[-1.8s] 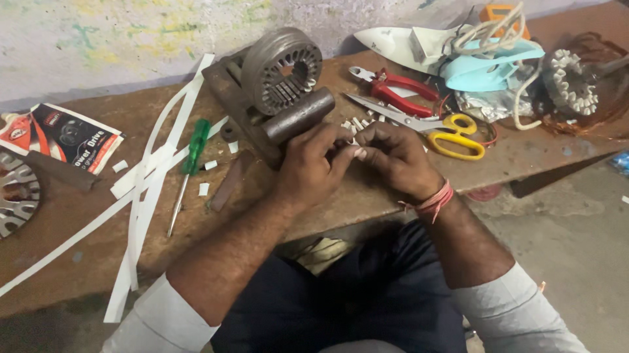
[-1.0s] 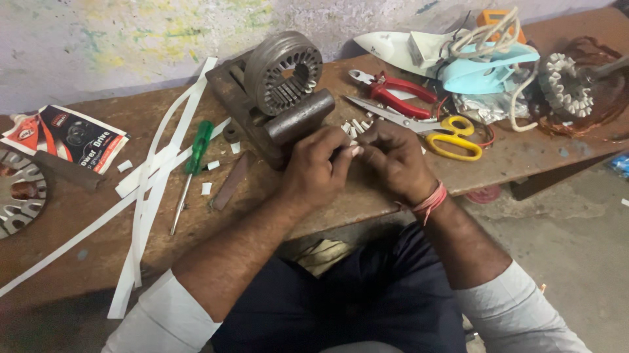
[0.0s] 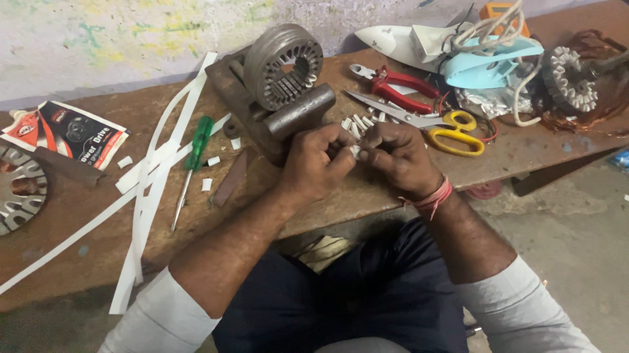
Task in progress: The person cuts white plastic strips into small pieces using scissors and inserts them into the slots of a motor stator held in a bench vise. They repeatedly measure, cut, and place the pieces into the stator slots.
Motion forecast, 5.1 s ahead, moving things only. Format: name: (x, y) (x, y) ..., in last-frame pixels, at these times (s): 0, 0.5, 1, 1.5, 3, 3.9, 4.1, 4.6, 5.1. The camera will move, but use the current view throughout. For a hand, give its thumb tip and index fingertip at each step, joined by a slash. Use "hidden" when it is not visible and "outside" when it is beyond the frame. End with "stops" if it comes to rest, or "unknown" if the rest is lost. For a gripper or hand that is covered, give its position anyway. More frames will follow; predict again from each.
yellow-handled scissors: (429, 124) (429, 124) (429, 124) (429, 124) (429, 124) (423, 119) (420, 116) (443, 137) (418, 159)
small white plastic piece: (355, 151) (354, 151) (360, 141) (361, 143) hidden (331, 173) (331, 172) (329, 174) (327, 177)
left hand: (350, 149)/(351, 144) (351, 149)/(347, 150) (350, 142)/(354, 138) (352, 147)/(353, 137) (338, 206)/(332, 183) (338, 210)/(335, 178) (337, 210)/(333, 178) (352, 235)/(333, 182) (351, 234)/(333, 184)
right hand: (364, 155)/(369, 156) (365, 159)/(363, 159) (368, 143)/(370, 143) (369, 144)/(374, 146) (338, 169)/(331, 164) (383, 110)/(379, 94) (386, 107)/(384, 86) (378, 149)/(367, 138) (363, 175)/(366, 168)

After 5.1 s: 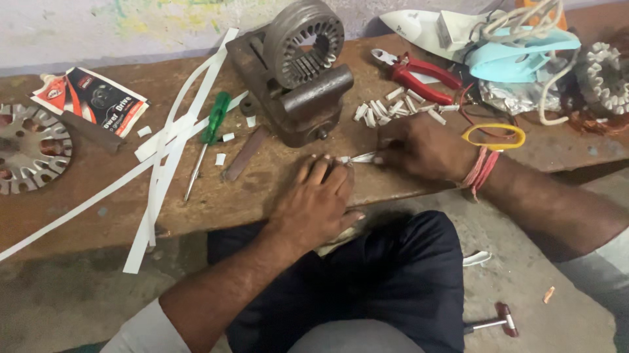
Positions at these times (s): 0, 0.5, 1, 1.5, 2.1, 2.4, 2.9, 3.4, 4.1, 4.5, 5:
yellow-handled scissors: (437, 147) (437, 147) (441, 150) (446, 160) (448, 159) (448, 162) (453, 161) (444, 160) (439, 148) (430, 151) (432, 137)
small white plastic piece: (342, 160) (345, 158) (346, 159) (346, 159) (348, 158) (351, 162) (355, 162) (353, 160) (352, 158) (351, 159) (368, 173)
left hand: (362, 219)/(347, 168) (358, 218)/(349, 169) (361, 217)/(351, 164) (360, 214)/(348, 168) (360, 215)/(350, 168) (361, 216)/(352, 169) (371, 220)/(352, 163) (371, 225)/(350, 171) (368, 223)/(353, 178) (366, 218)/(355, 172) (367, 211)/(368, 187)
right hand: (379, 160)/(383, 154) (375, 158)/(387, 151) (388, 151)/(381, 139) (383, 162)/(384, 157) (381, 160)/(381, 158) (378, 156)/(382, 154) (378, 155)/(384, 148) (372, 149)/(376, 143) (369, 152)/(374, 152) (365, 147)/(367, 144) (357, 143)/(359, 132)

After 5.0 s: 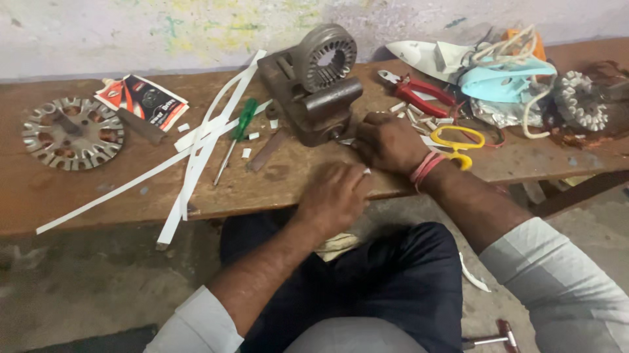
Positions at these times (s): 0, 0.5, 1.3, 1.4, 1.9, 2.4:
small white plastic piece: (367, 171) (345, 152) (343, 154) (344, 157) (350, 161) (349, 153)
left hand: (366, 204)/(367, 183) (342, 156)/(341, 150) (344, 159)/(343, 152) (344, 158)/(343, 155) (347, 150)/(339, 166) (341, 149)/(338, 158)
right hand: (358, 146)/(359, 137) (363, 139)/(365, 124) (354, 155)/(357, 149) (354, 158)/(357, 151) (354, 165)/(360, 157) (355, 163)/(353, 149)

